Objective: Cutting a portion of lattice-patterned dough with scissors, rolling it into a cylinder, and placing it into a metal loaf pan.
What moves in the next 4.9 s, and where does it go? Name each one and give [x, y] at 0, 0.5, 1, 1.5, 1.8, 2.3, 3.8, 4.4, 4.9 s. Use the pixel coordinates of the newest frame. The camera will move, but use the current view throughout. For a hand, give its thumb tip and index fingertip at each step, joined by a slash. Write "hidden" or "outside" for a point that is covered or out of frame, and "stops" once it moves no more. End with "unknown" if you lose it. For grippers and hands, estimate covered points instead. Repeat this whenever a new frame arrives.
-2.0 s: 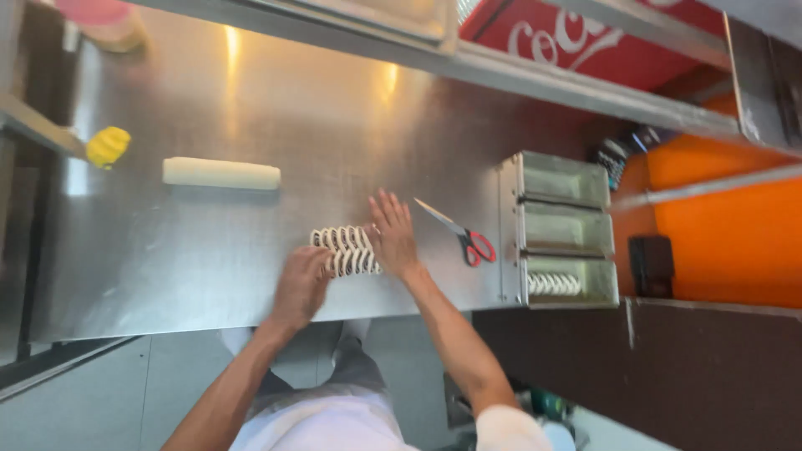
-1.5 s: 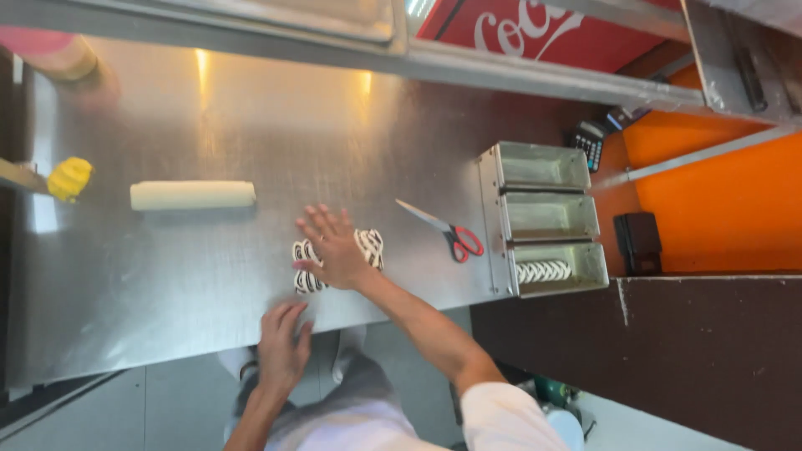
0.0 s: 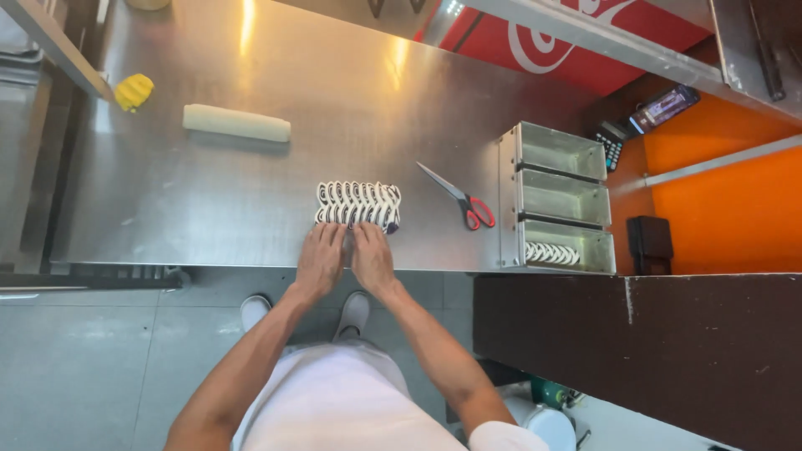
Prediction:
left hand: [342, 249]/[345, 226] [341, 265]/[343, 230] [347, 259]/[350, 231] [342, 271]/[349, 243] [317, 256]/[323, 236] [357, 249]/[361, 229] [305, 269]/[306, 258] [242, 297]/[247, 290] [232, 290]/[240, 287]
right hand: [357, 242]/[353, 227] [347, 250]/[346, 232] [359, 249]/[354, 237] [360, 260]/[354, 238] [331, 253]/[324, 236] [370, 242]/[365, 227] [344, 149]/[347, 125] [300, 154]/[302, 124] [278, 133]/[288, 104]

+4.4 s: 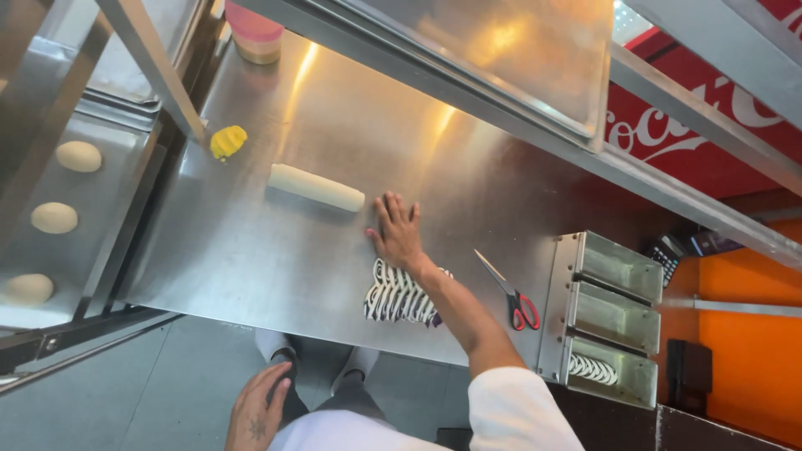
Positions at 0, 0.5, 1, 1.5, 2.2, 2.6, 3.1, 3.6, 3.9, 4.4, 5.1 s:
left hand: [287, 378]/[290, 364] [280, 370]/[284, 359] [372, 373]/[367, 358] [317, 380]/[313, 362] [437, 287]/[436, 266] [437, 291]/[429, 270] [423, 285]/[423, 270] [428, 294]/[431, 250] [390, 287]/[391, 263] [396, 286]/[396, 265] [421, 299]/[412, 273]
right hand: [369, 230]/[376, 200] [354, 209]/[369, 180] [378, 230]/[384, 198] [407, 224]/[412, 197] [452, 233]/[452, 226] [435, 270]/[436, 265] [432, 282]/[436, 271] [430, 281]/[441, 258] [398, 279]/[402, 264] [398, 278]/[404, 264] [428, 282]/[435, 265]

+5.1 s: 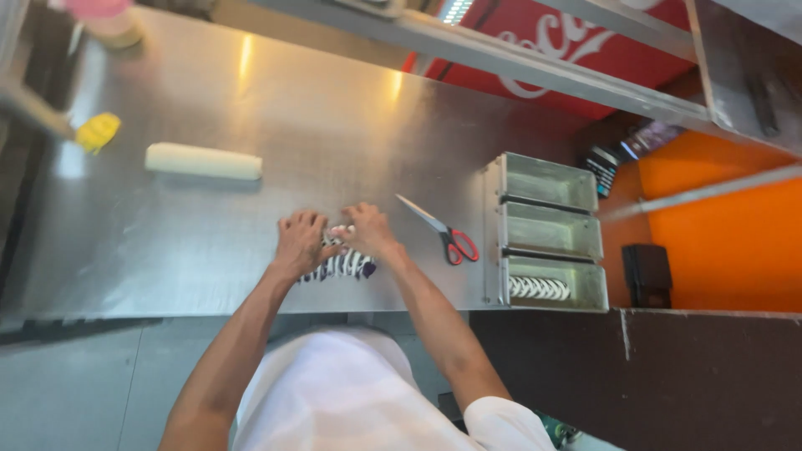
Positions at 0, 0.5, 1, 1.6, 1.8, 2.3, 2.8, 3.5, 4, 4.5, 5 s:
lattice-patterned dough: [335, 253] [337, 253] [336, 258] [336, 257] [338, 258] [335, 260] [335, 245] [336, 212] [337, 191] [338, 193] [338, 224]
left hand: [339, 250]/[324, 227] [341, 245]/[325, 229] [342, 252]/[330, 234] [343, 252]/[335, 234] [343, 252]/[334, 233] [327, 236]/[312, 190] [333, 266]/[333, 218] [333, 230]/[327, 182] [333, 203]/[329, 159] [330, 213]/[331, 173] [317, 238]/[323, 213]
right hand: [336, 230]/[344, 213] [333, 230]/[343, 224] [332, 235]/[342, 229] [337, 238]/[346, 233] [338, 236]/[348, 232] [352, 232]/[368, 209] [343, 267]/[336, 217] [341, 230]/[343, 182] [344, 202]/[344, 155] [346, 210]/[348, 173] [356, 238]/[349, 213]

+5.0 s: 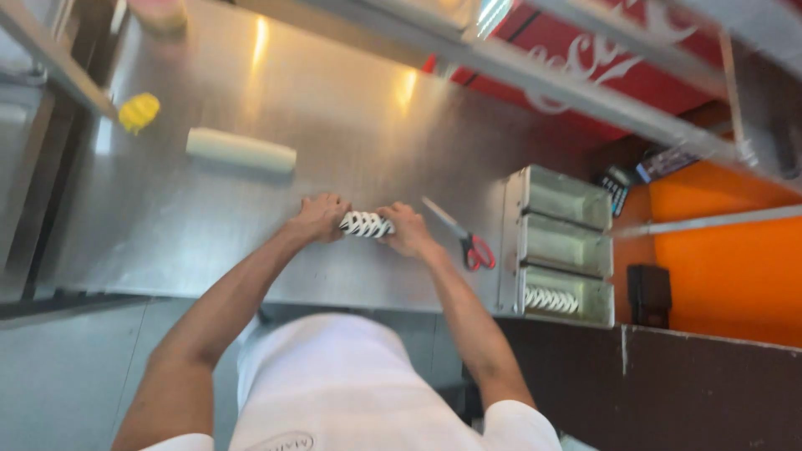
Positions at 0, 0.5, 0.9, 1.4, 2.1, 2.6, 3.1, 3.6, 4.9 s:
lattice-patterned dough: [362, 224] [348, 267] [351, 270] [351, 271] [348, 271] [349, 270] [355, 236] [359, 267] [350, 277]
left hand: [341, 237]/[348, 212] [290, 272]/[284, 247] [307, 272]/[298, 255] [304, 282]/[296, 257] [295, 275]/[288, 243] [370, 293]/[376, 257] [356, 231]/[355, 206] [357, 317]/[355, 277] [312, 301]/[320, 253]
right hand: [381, 240]/[376, 215] [403, 283]/[418, 264] [401, 284]/[412, 263] [399, 287]/[406, 270] [391, 298]/[405, 272] [389, 289]/[385, 256] [358, 225]/[369, 195] [374, 303]/[393, 268] [387, 299]/[391, 254]

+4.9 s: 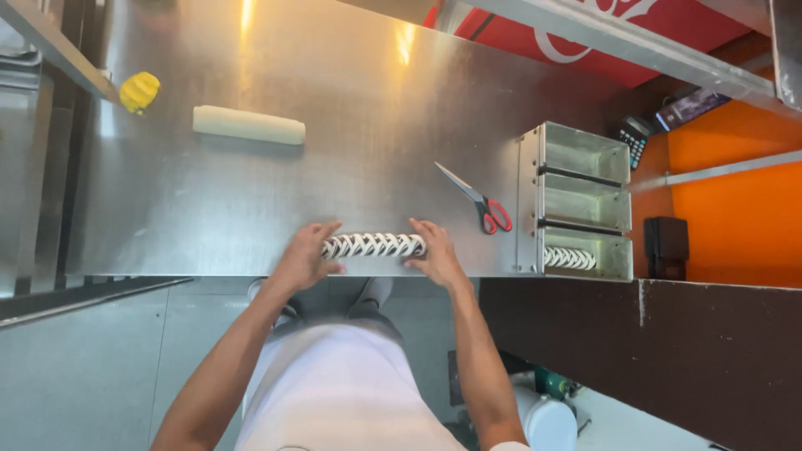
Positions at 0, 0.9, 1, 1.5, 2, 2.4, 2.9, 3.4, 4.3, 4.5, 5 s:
lattice-patterned dough: [372, 246] [381, 244] [381, 244] [386, 243] [384, 241] [384, 245] [391, 242] [426, 239] [419, 235] [424, 234] [427, 237]
left hand: [337, 271]/[340, 223] [343, 260]/[332, 226] [341, 259]/[333, 225] [344, 257]/[339, 224] [348, 255]/[327, 228] [352, 261]/[327, 224] [352, 268]/[357, 222] [398, 254]/[405, 227] [379, 251]/[369, 215] [386, 254]/[387, 214] [407, 248]/[415, 225]
right hand: [409, 265]/[410, 220] [430, 271]/[439, 246] [426, 272]/[436, 247] [430, 272]/[446, 247] [426, 264]/[435, 237] [433, 257]/[443, 228] [429, 259]/[436, 218] [456, 253]/[448, 230] [449, 250]/[468, 223] [463, 254]/[473, 220] [452, 245]/[442, 229]

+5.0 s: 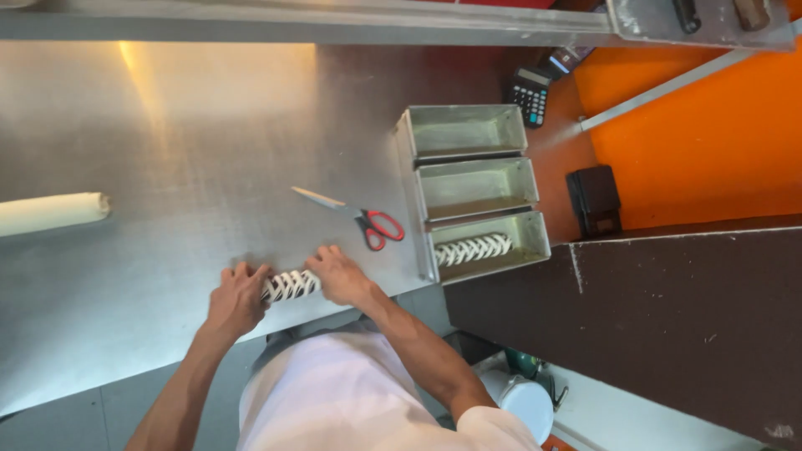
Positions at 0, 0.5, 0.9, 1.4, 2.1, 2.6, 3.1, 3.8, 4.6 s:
lattice-patterned dough: [291, 286] [495, 183] [481, 188] [475, 188] [465, 191] [474, 191] [497, 186] [488, 191] [475, 192]
left hand: [265, 308]/[268, 279] [473, 198]/[472, 176] [460, 200]/[459, 184] [478, 189]/[481, 183] [436, 205]/[434, 175] [444, 192]/[448, 191] [448, 197]/[456, 190] [459, 195]/[461, 196] [308, 255]/[313, 235]
right hand: [327, 283]/[310, 270] [520, 192]/[509, 172] [506, 197]/[492, 178] [512, 189]/[501, 175] [503, 196]/[491, 176] [564, 194]/[568, 180] [537, 183]/[534, 169] [560, 172]/[556, 159] [449, 202]/[443, 201]

